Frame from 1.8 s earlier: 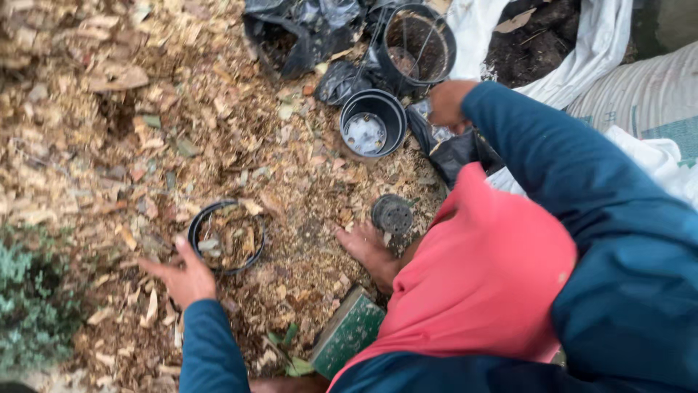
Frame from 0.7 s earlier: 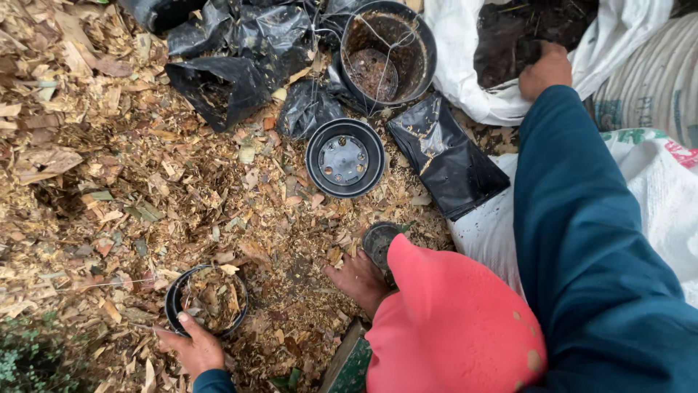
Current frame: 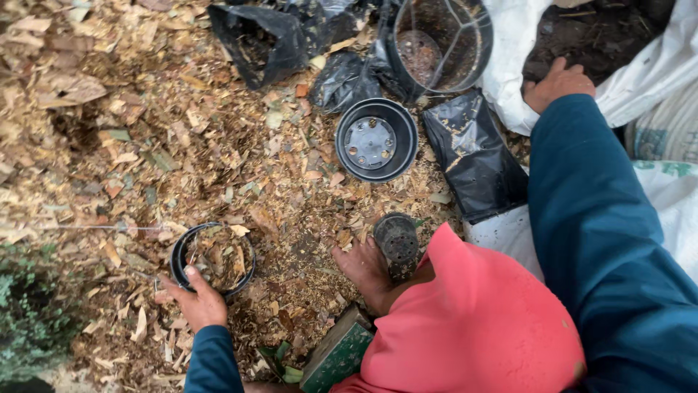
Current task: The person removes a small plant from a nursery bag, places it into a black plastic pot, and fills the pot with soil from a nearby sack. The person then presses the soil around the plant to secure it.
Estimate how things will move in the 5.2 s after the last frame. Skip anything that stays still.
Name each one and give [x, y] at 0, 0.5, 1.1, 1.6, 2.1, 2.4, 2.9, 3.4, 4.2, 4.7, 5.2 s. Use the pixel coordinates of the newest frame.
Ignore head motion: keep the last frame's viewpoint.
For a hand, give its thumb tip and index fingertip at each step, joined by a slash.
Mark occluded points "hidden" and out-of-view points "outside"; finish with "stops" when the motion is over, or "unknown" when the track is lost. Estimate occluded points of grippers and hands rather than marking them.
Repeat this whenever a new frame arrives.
handful of dark soil: hidden hidden hidden [218, 235] [231, 241] [227, 253] [222, 249] [218, 245] stops
left hand: [187, 268]/[156, 278] [207, 261]/[182, 270] [237, 259]/[186, 260] [235, 255]/[202, 249] [235, 261]/[198, 252] [199, 283]/[188, 280] outside outside outside outside outside

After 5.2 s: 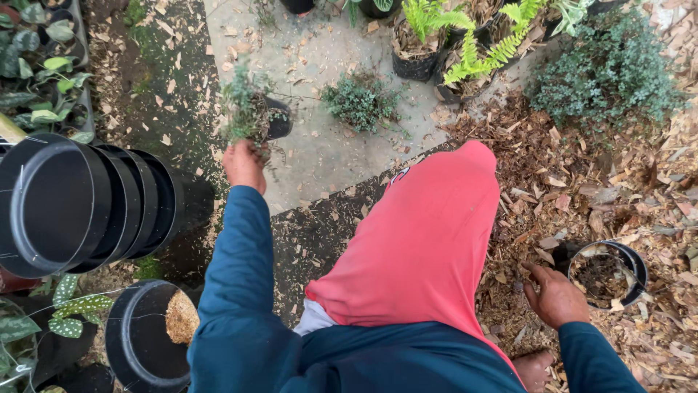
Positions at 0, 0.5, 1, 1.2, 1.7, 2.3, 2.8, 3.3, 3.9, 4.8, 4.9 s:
small blue-green leafy plant: [244, 104] [181, 44] outside outside outside outside outside outside outside outside outside
small black nursery pot: [273, 119] [237, 71] [329, 20] [441, 19] [675, 201] outside outside outside outside outside outside
left hand: [244, 138]/[248, 141] [179, 91]/[186, 87] [235, 21]/[253, 15] outside [616, 130]/[624, 129] outside outside outside [605, 250]/[602, 239] [682, 252]/outside [665, 253]/[674, 208]
right hand: [525, 282]/[525, 264] [517, 277]/[513, 265] [516, 253]/[520, 243] [528, 229]/[526, 215] outside/[668, 168] outside outside outside outside outside outside

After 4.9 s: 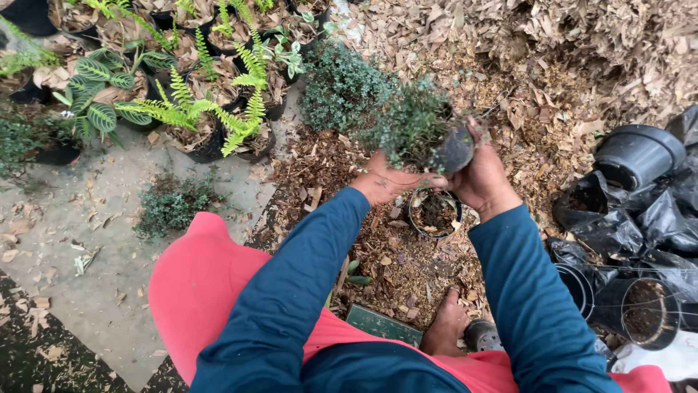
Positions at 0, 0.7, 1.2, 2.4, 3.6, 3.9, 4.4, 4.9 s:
small blue-green leafy plant: [412, 122] [412, 119] [346, 143] [353, 131] [394, 150] [403, 157] [433, 188] [431, 203]
small black nursery pot: [455, 147] [452, 144] [392, 126] hidden [492, 336] stops
left hand: [427, 180]/[416, 148] [430, 177]/[427, 141] [355, 123]/[395, 113] [334, 119]/[346, 109] [387, 135]/[390, 134] [413, 149]/[394, 150] [452, 213]/[432, 220] [428, 238]/[423, 206]
right hand: [479, 122]/[451, 120] [475, 122]/[452, 120] [392, 141]/[414, 91] unknown

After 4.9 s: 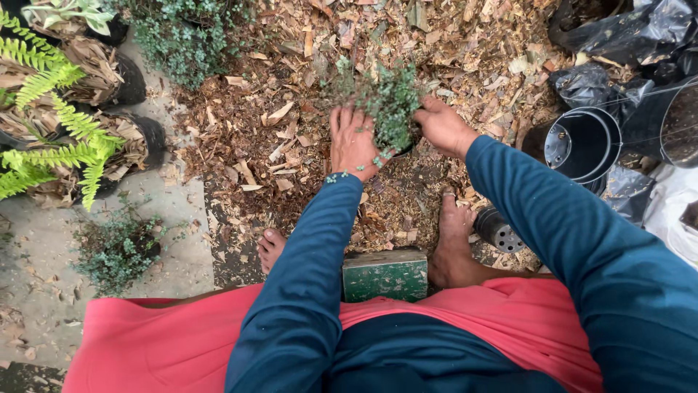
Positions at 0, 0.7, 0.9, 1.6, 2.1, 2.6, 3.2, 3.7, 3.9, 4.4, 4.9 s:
left hand: [394, 152]/[372, 115] [378, 150]/[370, 141] [377, 149]/[372, 146] [399, 146]/[367, 122] [410, 137]/[371, 128] [402, 127]/[369, 128] [403, 110]/[372, 137] [398, 105]/[378, 135] [399, 106]/[375, 127] [399, 115]/[371, 126] [361, 154]/[362, 144]
right hand: [414, 111]/[413, 105] [413, 134]/[407, 113] [417, 131]/[405, 114] [433, 131]/[439, 96] [431, 143]/[457, 108] [410, 186]/[432, 143] [417, 196]/[402, 162] [413, 148]/[408, 137] [414, 170]/[406, 149] [390, 186]/[393, 153] [433, 155]/[454, 129]

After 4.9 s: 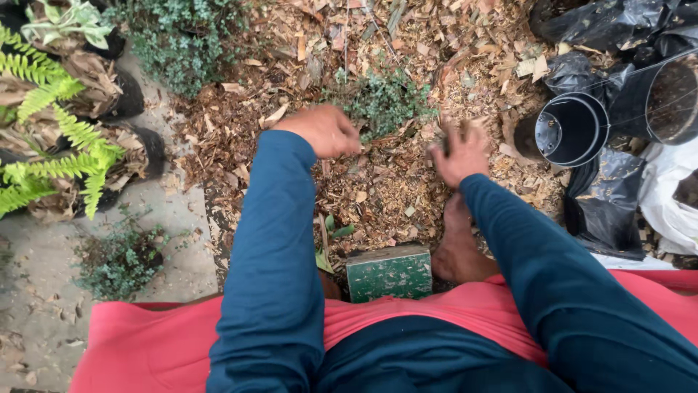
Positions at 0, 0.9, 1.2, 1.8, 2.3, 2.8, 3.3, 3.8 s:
small blue-green leafy plant: [382, 102] [403, 108] [407, 115] [388, 117] [374, 117] [377, 115] [356, 112] [356, 112]
handful of wood chip mulch: hidden hidden [431, 168] [461, 78] [376, 93] [381, 90] hidden hidden
left hand: [360, 147]/[360, 139] [400, 127]/[389, 90] [411, 157]/[403, 99] [394, 155]/[402, 102] [394, 148]/[397, 112] [396, 156]/[395, 108] [430, 136]/[426, 89] [422, 144]/[416, 137]
right hand: [429, 150]/[448, 124] [393, 229]/[365, 206] [431, 221]/[399, 195] [466, 94]/[455, 76] [396, 99]/[371, 81] [407, 68]/[397, 59] [436, 130]/[425, 102] [420, 144]/[437, 115]

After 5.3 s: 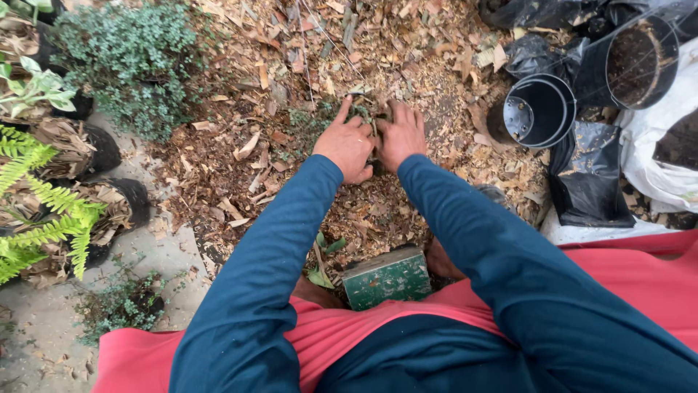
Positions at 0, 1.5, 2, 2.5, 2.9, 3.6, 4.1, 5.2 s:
black plastic pot with wire hanger: [360, 136] [360, 136] [360, 136] [357, 140] [362, 132] [357, 134] [368, 127] [365, 124]
small blue-green leafy plant: [325, 122] [342, 124] [342, 124] [348, 126] [349, 118] [357, 119] [364, 108] [369, 116]
left hand: [367, 172]/[358, 148] [336, 166]/[314, 145] [348, 158]/[323, 141] [352, 156]/[336, 143] [363, 150]/[342, 145] [341, 151]/[325, 137] [351, 153]/[340, 143] [350, 162]/[347, 157]
right hand: [377, 137]/[378, 120] [386, 174]/[381, 148] [387, 135]/[386, 111] [388, 138]/[386, 120] [392, 104]/[389, 92] [408, 215]/[395, 192] [394, 123]/[395, 120] [446, 134]/[450, 128]

